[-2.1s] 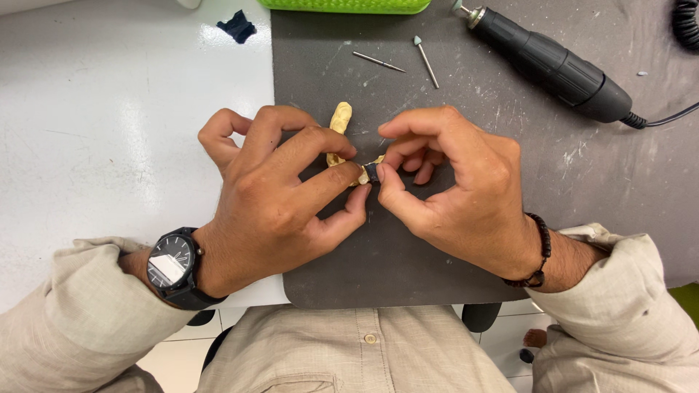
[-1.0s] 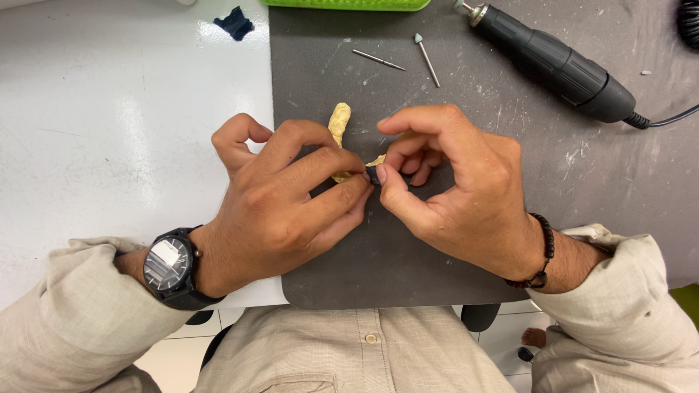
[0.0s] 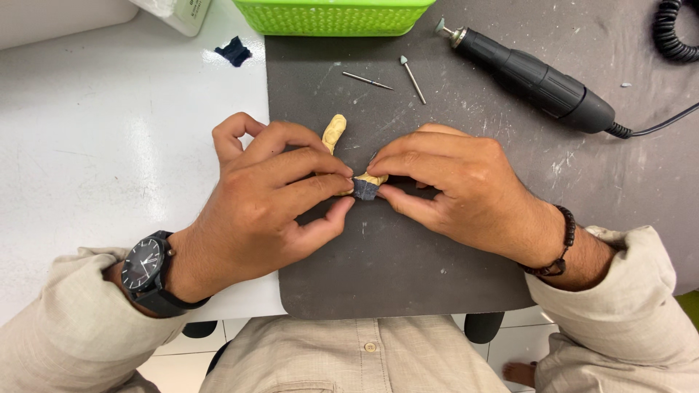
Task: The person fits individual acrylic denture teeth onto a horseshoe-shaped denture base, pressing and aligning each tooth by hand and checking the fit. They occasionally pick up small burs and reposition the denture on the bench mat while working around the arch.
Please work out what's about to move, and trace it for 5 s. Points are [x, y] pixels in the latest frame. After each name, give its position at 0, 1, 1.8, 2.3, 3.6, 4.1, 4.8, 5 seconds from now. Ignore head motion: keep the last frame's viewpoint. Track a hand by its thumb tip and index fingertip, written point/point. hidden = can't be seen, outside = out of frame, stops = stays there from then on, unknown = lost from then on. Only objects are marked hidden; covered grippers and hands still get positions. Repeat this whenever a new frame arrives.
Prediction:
yellow horseshoe-shaped dental arch model: [341, 171] [349, 174] [354, 164] [355, 158] [347, 168] stops
dark blue articulating paper piece: [365, 190] [376, 176] [384, 184] hidden [377, 177] stops
left hand: [347, 206]/[343, 193] [347, 200]/[352, 176] [331, 201]/[348, 171] [335, 197]/[350, 167] [349, 200]/[358, 182] [347, 191]/[350, 170] stops
right hand: [382, 192]/[376, 170] [394, 183]/[386, 161] [376, 186]/[370, 172] [378, 184]/[373, 168] [396, 184]/[388, 155] [372, 183]/[369, 170] stops

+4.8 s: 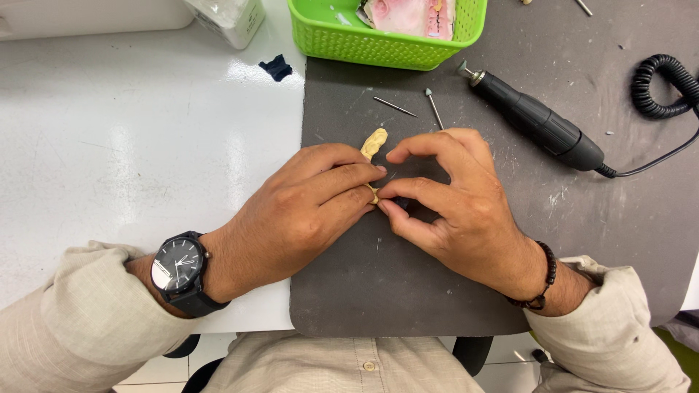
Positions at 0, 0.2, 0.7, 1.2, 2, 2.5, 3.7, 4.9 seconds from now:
dark blue articulating paper piece: [400, 203] [399, 202] [397, 199] [388, 206] stops
left hand: [365, 211]/[373, 190] [367, 211]/[375, 191] [367, 213]/[369, 198] [368, 220]/[372, 204] [363, 222]/[373, 206] [366, 217]/[375, 201] [364, 221]/[372, 207] [364, 215]/[370, 206]
right hand: [388, 207]/[388, 195] [387, 208]/[389, 196] [404, 216]/[408, 179] [400, 215]/[401, 192] [396, 221]/[398, 195] stops

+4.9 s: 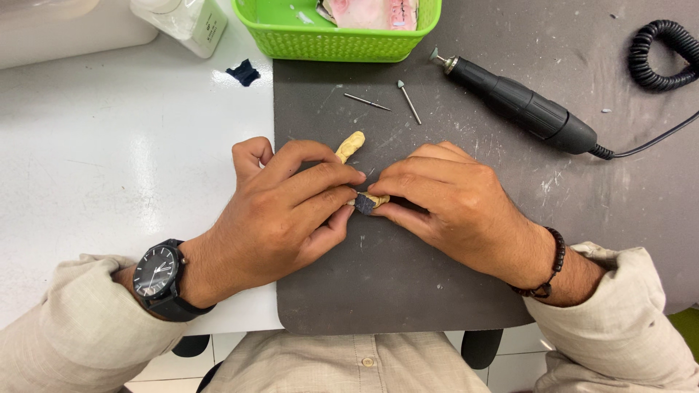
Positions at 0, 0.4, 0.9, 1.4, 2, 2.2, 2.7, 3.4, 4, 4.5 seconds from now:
yellow horseshoe-shaped dental arch model: [345, 186] [345, 187] [343, 194] [343, 194] [342, 190] [341, 189] [331, 187] [343, 197] [342, 200] [341, 202]
dark blue articulating paper piece: [365, 204] [365, 205] [370, 183] [392, 139] [382, 141] stops
small ivory acrylic tooth: hidden [352, 201] [346, 172] [347, 173] [353, 167] [355, 164] [351, 167] [351, 167] [351, 167] hidden
small ivory acrylic tooth: hidden hidden hidden hidden [382, 192] [398, 192] [377, 228] [384, 193] [417, 158] hidden
left hand: [345, 211]/[349, 201] [346, 210]/[348, 200] [337, 181]/[346, 172] [343, 186]/[344, 174] [348, 201]/[347, 183] [350, 204]/[351, 180] [338, 250]/[357, 226] [351, 225]/[342, 199] [346, 222]/[331, 208] [346, 225]/[328, 212]
right hand: [377, 217]/[375, 190] [378, 216]/[374, 191] [380, 193]/[382, 179] [371, 211]/[366, 182] [389, 204]/[381, 180] [404, 200]/[392, 178] [392, 238]/[397, 210] [386, 205]/[384, 175] [412, 171]/[407, 148] [369, 179]/[359, 165]

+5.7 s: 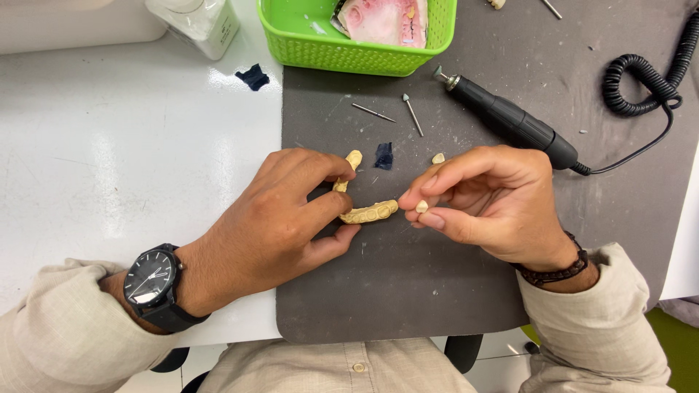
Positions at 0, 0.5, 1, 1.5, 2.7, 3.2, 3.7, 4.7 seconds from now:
yellow horseshoe-shaped dental arch model: [348, 209] [349, 208] [350, 206] [348, 205] [350, 204] [366, 216] [355, 205] [353, 202]
small ivory acrylic tooth: [422, 206] [411, 205] [409, 221] [397, 211] [422, 251] [443, 221] [372, 216] [382, 248]
left hand: [351, 235]/[338, 216] [349, 235]/[339, 214] [351, 232]/[343, 211] [354, 232]/[343, 211] [353, 232]/[342, 210] [354, 242]/[357, 217] [353, 233]/[347, 214] [366, 265]/[377, 236]
right hand: [428, 214]/[432, 189] [414, 214]/[424, 185] [414, 222]/[428, 202] [406, 218]/[408, 204] [428, 257]/[449, 243] [445, 230]/[468, 208] [376, 224]/[378, 192] [399, 238]/[408, 225]

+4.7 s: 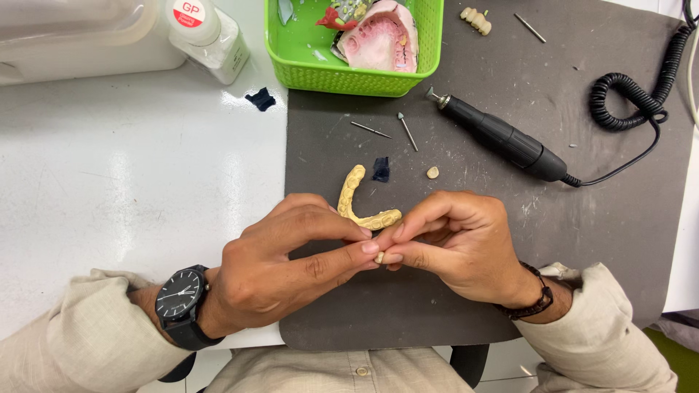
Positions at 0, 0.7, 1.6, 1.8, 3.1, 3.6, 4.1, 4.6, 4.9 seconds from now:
small ivory acrylic tooth: [379, 258] [374, 253] [375, 254] [376, 255] hidden hidden hidden hidden [406, 230]
left hand: [363, 273]/[372, 245] [361, 265]/[366, 246] [359, 266]/[367, 250] [357, 264]/[369, 249] [353, 266]/[364, 264] [354, 281]/[367, 260] [366, 281]/[374, 265] [349, 283]/[337, 289] [340, 250]/[352, 235]
right hand: [397, 249]/[405, 236] [393, 246]/[407, 228] [392, 254]/[409, 232] [394, 250]/[406, 231] [391, 261]/[393, 237] [392, 259]/[402, 237] [388, 272]/[435, 268] [409, 237]/[446, 219] [415, 231]/[429, 212]

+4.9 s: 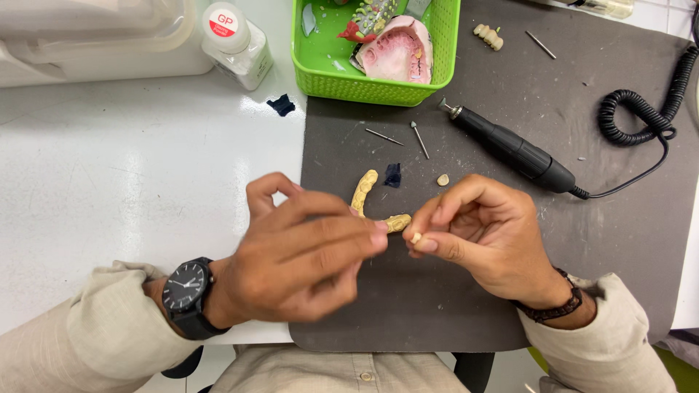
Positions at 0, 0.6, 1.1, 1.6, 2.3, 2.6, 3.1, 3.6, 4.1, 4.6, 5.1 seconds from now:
yellow horseshoe-shaped dental arch model: [363, 213] [373, 225] [370, 227] [365, 224] [365, 222] [363, 222] [365, 222] [369, 221] [374, 224] stops
small ivory acrylic tooth: [416, 237] [409, 213] [393, 219] hidden hidden hidden hidden [376, 222] [382, 222] [382, 220] [388, 222]
left hand: [353, 253]/[365, 238] [368, 235]/[375, 214] [369, 258]/[376, 218] [364, 254]/[372, 217] [364, 248]/[374, 212] [367, 241]/[373, 208] [365, 241]/[368, 216] [368, 243]/[371, 214] [376, 249]/[375, 213] stops
right hand: [426, 237]/[440, 220] [422, 219]/[419, 195] [404, 225]/[395, 210] [385, 245]/[383, 231] [386, 237]/[384, 223] [385, 235]/[384, 223] [387, 241]/[389, 228] [388, 237]/[388, 221] [391, 240]/[395, 217] [394, 237]/[390, 216] [390, 235]/[400, 213]

